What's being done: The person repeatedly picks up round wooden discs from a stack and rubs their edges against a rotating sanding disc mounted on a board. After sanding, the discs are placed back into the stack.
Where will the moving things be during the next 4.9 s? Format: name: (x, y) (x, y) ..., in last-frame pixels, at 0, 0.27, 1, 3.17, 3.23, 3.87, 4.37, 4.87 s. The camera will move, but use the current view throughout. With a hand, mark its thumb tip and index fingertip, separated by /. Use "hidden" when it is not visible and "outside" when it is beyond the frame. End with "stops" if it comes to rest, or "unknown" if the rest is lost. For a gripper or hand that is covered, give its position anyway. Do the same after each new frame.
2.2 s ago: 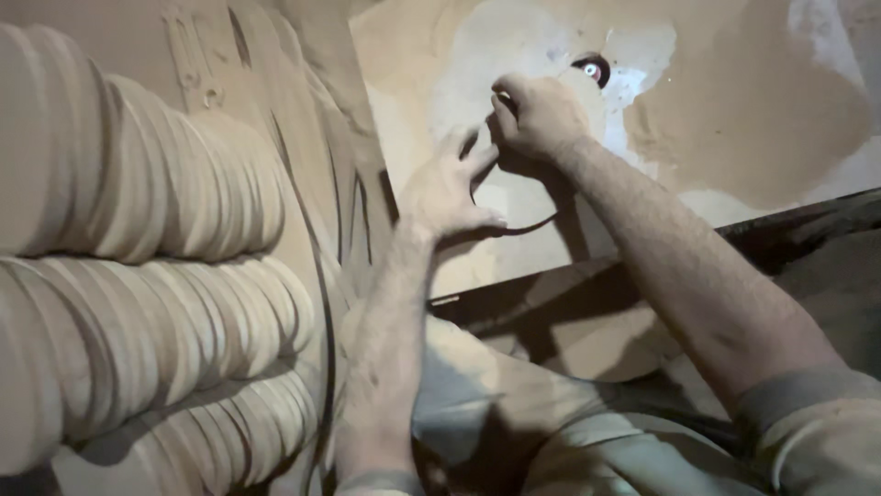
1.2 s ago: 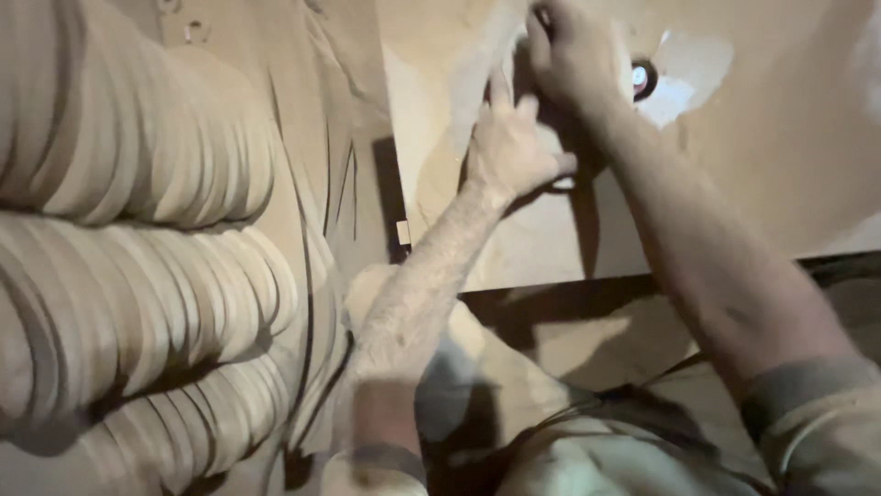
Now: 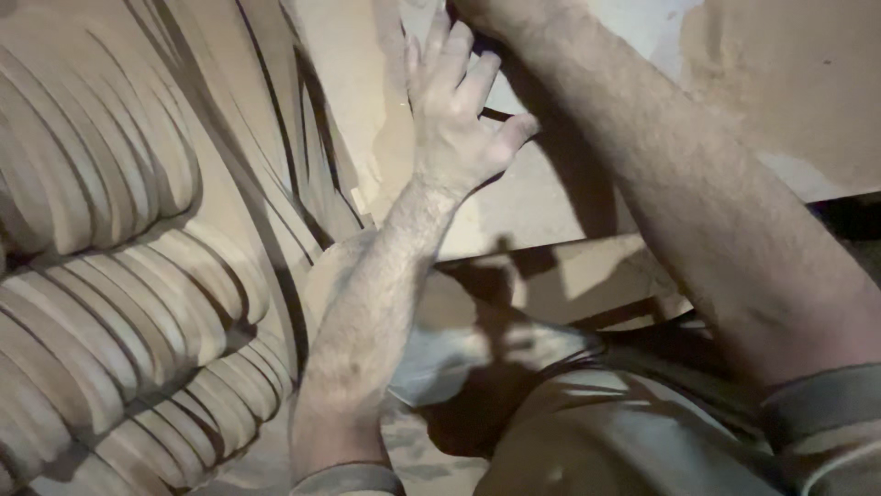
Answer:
round wooden disc: (489, 48) (464, 48) (512, 60) (511, 14) (515, 0) outside outside outside
left hand: (527, 127)/(493, 65) (498, 107)/(479, 70) (520, 150)/(484, 62) (502, 37)/outside (509, 45)/outside (464, 55)/outside (548, 35)/outside (533, 60)/outside

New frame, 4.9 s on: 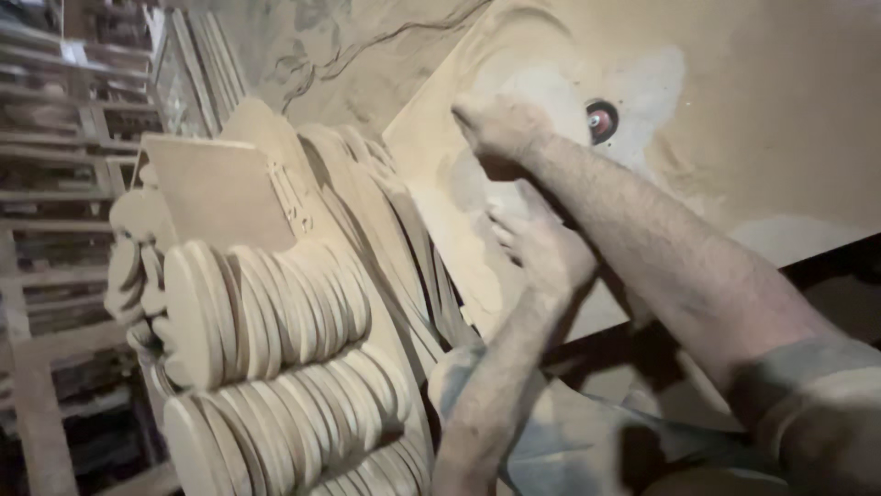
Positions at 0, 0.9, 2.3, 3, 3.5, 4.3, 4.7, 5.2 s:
round wooden disc: (520, 186) outside outside outside outside hidden hidden hidden
round wooden disc: hidden outside outside outside (567, 371) (571, 201) (562, 190) (545, 181)
left hand: (573, 207)/(521, 182) outside outside outside (495, 329)/(491, 290) (546, 276)/(533, 176) (543, 266)/(531, 167) (550, 260)/(540, 162)
right hand: (466, 128)/(471, 128) (601, 391)/(597, 371) (476, 474)/(496, 473) (570, 436)/(546, 399) (624, 381)/(597, 288) (605, 291)/(601, 192) (597, 285)/(600, 189) (601, 253)/(583, 173)

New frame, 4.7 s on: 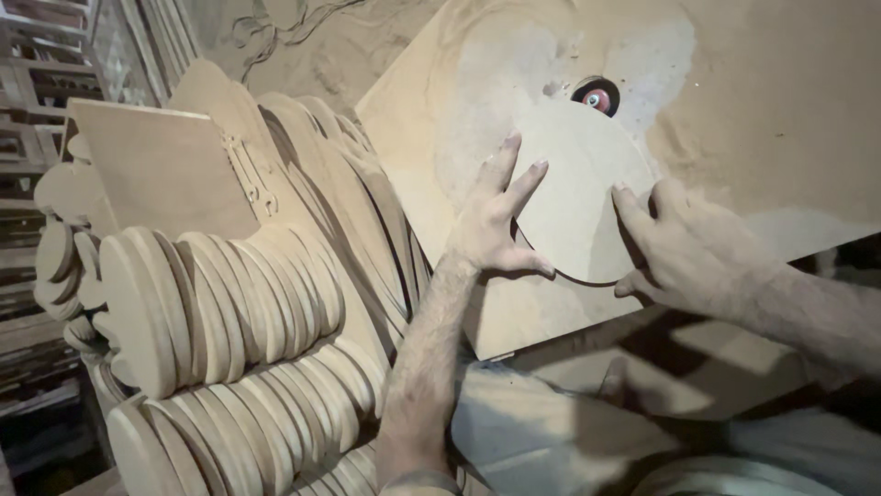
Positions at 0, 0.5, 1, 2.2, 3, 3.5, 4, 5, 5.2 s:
round wooden disc: (581, 190) (561, 180) (550, 161) (524, 170) (528, 176) (493, 198) (526, 195) (529, 182) (531, 168)
left hand: (555, 272)/(541, 162) (562, 265)/(551, 156) (578, 239)/(519, 148) (566, 222)/(498, 185) (530, 240)/(493, 164) (549, 204)/(494, 171) (574, 234)/(526, 198) (556, 247)/(493, 187) (575, 232)/(492, 173)
right hand: (619, 295)/(621, 187) (623, 259)/(602, 169) (637, 222)/(610, 174) (493, 143)/(494, 134) (492, 143)/(501, 141) unknown

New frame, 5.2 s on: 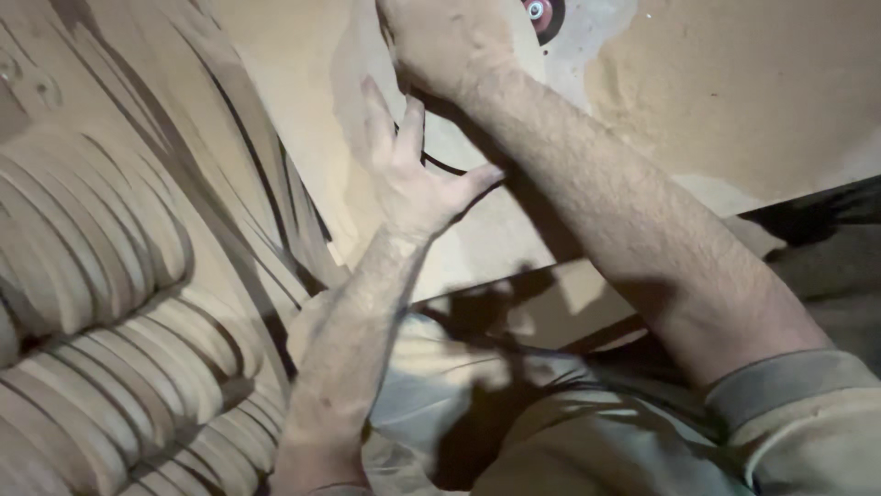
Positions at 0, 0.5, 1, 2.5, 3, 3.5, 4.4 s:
round wooden disc: (465, 85) (445, 48) (446, 62) (448, 28) (461, 30) (450, 53) (476, 150)
left hand: (502, 174)/(413, 84) (495, 143)/(412, 60) (489, 165)/(417, 78) (470, 139)/(404, 22) (464, 149)/(412, 32) (500, 148)/(417, 66) (517, 211)/(451, 158)
right hand: (388, 29)/(394, 16) (397, 13)/outside (409, 10)/(417, 5) unknown

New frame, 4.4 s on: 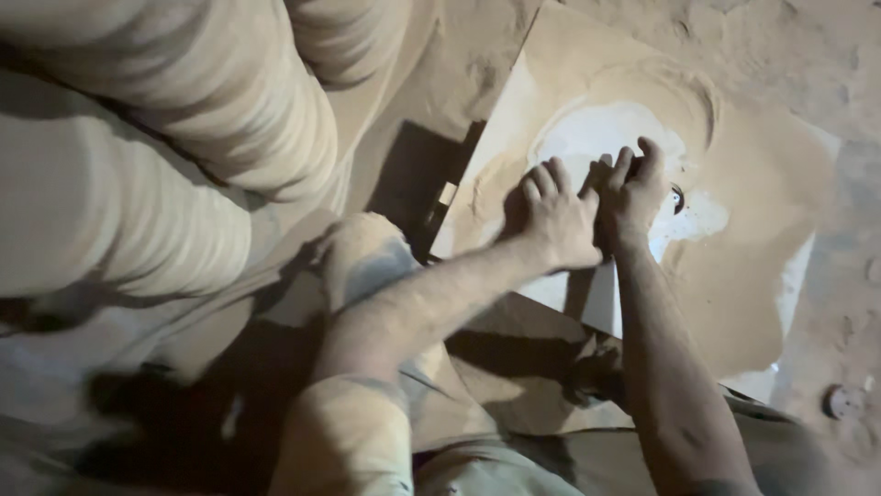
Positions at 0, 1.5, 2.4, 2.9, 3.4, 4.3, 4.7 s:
round wooden disc: (603, 200) (607, 197) (647, 162) (639, 158) (633, 155) (648, 174) (653, 128)
left hand: (593, 251)/(584, 190) (606, 206)/(602, 164) (595, 227)/(621, 171) (615, 201)/(626, 158) (612, 208)/(612, 157) (591, 202)/(634, 136) (636, 181)/(659, 122)
right hand: (623, 154)/(637, 143) (618, 130)/(629, 124) (653, 101)/(659, 87) (638, 96)/(652, 79) (619, 82)/(629, 60) (650, 120)/(656, 114) (632, 90)/(642, 81)

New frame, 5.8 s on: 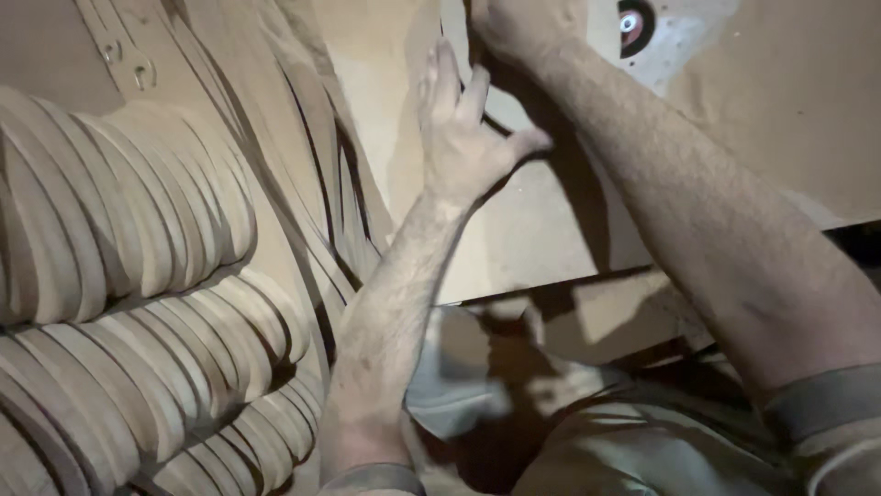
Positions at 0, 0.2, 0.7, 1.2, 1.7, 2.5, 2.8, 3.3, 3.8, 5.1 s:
round wooden disc: (530, 62) (526, 49) (487, 113) (500, 310) outside outside hidden hidden hidden hidden
round wooden disc: hidden hidden hidden outside outside outside outside outside outside (604, 270)
left hand: (538, 145)/(481, 72) (528, 111)/(484, 54) (514, 195)/(458, 150) (536, 386)/(527, 367) outside outside outside outside outside (594, 320)/(479, 207)

